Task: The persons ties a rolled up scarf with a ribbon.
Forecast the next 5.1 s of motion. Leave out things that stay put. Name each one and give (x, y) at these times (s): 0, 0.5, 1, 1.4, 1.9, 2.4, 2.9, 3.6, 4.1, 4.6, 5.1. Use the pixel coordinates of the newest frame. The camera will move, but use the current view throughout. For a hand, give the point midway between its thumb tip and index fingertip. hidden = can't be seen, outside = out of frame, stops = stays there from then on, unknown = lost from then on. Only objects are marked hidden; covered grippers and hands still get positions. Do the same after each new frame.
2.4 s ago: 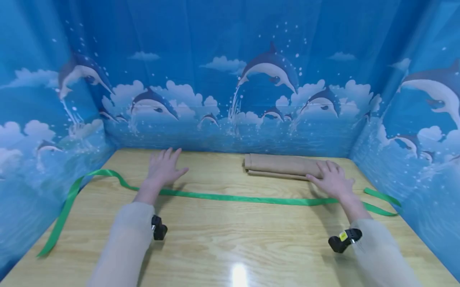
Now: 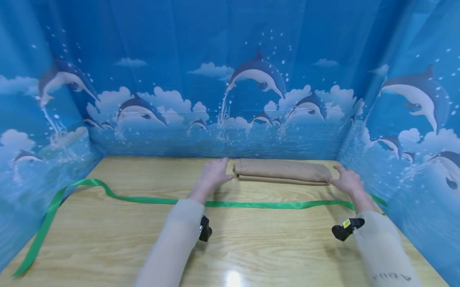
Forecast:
left hand: (230, 168) (236, 173) (239, 172) (243, 172) (246, 172) (248, 173) (249, 173) (247, 176) (245, 185) (245, 178) (242, 178)
right hand: (330, 171) (327, 171) (323, 172) (319, 171) (317, 173) (315, 175) (315, 176) (312, 179) (310, 183) (312, 182) (314, 182)

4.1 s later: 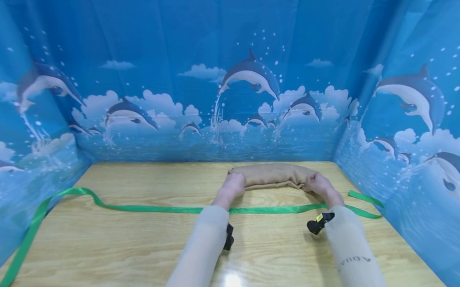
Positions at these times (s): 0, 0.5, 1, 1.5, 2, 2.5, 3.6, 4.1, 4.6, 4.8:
rolled-up beige scarf: (273, 175) (272, 175) (271, 176) (272, 176) (274, 178) (272, 176) (264, 174) (258, 179) (252, 179) (249, 183)
left hand: (240, 190) (240, 182) (237, 182) (236, 181) (231, 176) (229, 169) (218, 165) (210, 167) (203, 166) (200, 167)
right hand: (307, 186) (308, 185) (311, 185) (310, 185) (313, 185) (312, 179) (306, 175) (302, 177) (298, 177) (293, 180)

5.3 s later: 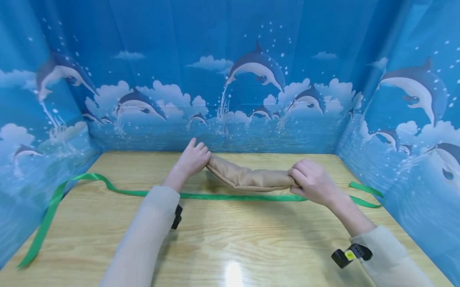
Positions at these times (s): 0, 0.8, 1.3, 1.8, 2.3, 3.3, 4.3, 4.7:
rolled-up beige scarf: (249, 179) (243, 187) (240, 192) (235, 198) (236, 201) (236, 204) (233, 206) (232, 206)
left hand: (204, 156) (210, 154) (214, 151) (221, 152) (229, 152) (227, 157) (226, 166) (224, 171)
right hand: (291, 179) (275, 195) (263, 207) (246, 228) (236, 242) (229, 252) (224, 260) (223, 253)

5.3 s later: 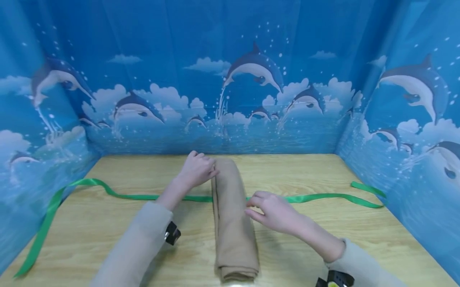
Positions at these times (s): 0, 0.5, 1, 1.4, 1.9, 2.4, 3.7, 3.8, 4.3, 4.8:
left hand: (212, 171) (194, 180) (171, 198) (167, 202) (160, 203) (160, 203) (162, 197) (161, 195) (157, 194) (159, 189)
right hand: (245, 211) (271, 197) (286, 198) (295, 201) (304, 199) (307, 200) (310, 196) (311, 195) (308, 189) (307, 180)

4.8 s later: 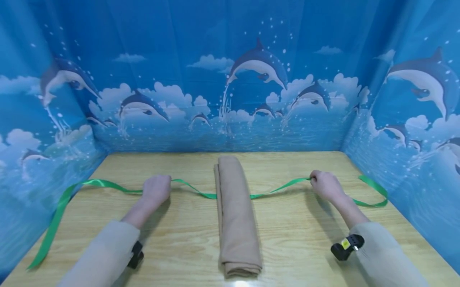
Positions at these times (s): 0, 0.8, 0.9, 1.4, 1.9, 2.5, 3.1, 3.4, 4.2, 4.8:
left hand: (163, 187) (171, 171) (172, 170) (175, 164) (177, 161) (186, 153) (195, 157) (198, 158) (217, 163) (225, 165)
right hand: (311, 178) (308, 173) (308, 172) (304, 167) (301, 164) (294, 158) (284, 156) (279, 158) (258, 167) (250, 170)

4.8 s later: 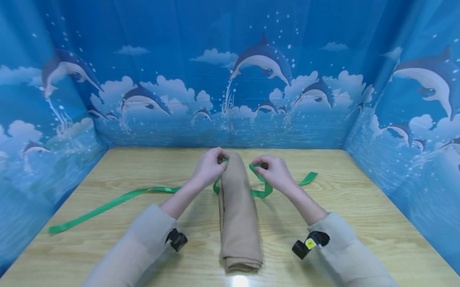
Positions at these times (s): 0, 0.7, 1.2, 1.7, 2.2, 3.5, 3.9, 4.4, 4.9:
green satin ribbon: (216, 187) (246, 172) (243, 175) (242, 173) (243, 172) (244, 170) (242, 170) stops
left hand: (227, 161) (237, 158) (240, 157) (245, 159) (245, 161) (239, 164) (231, 166) (229, 166) (218, 165)
right hand: (253, 167) (246, 169) (244, 169) (242, 164) (240, 165) (246, 164) (250, 163) (255, 166) (259, 165)

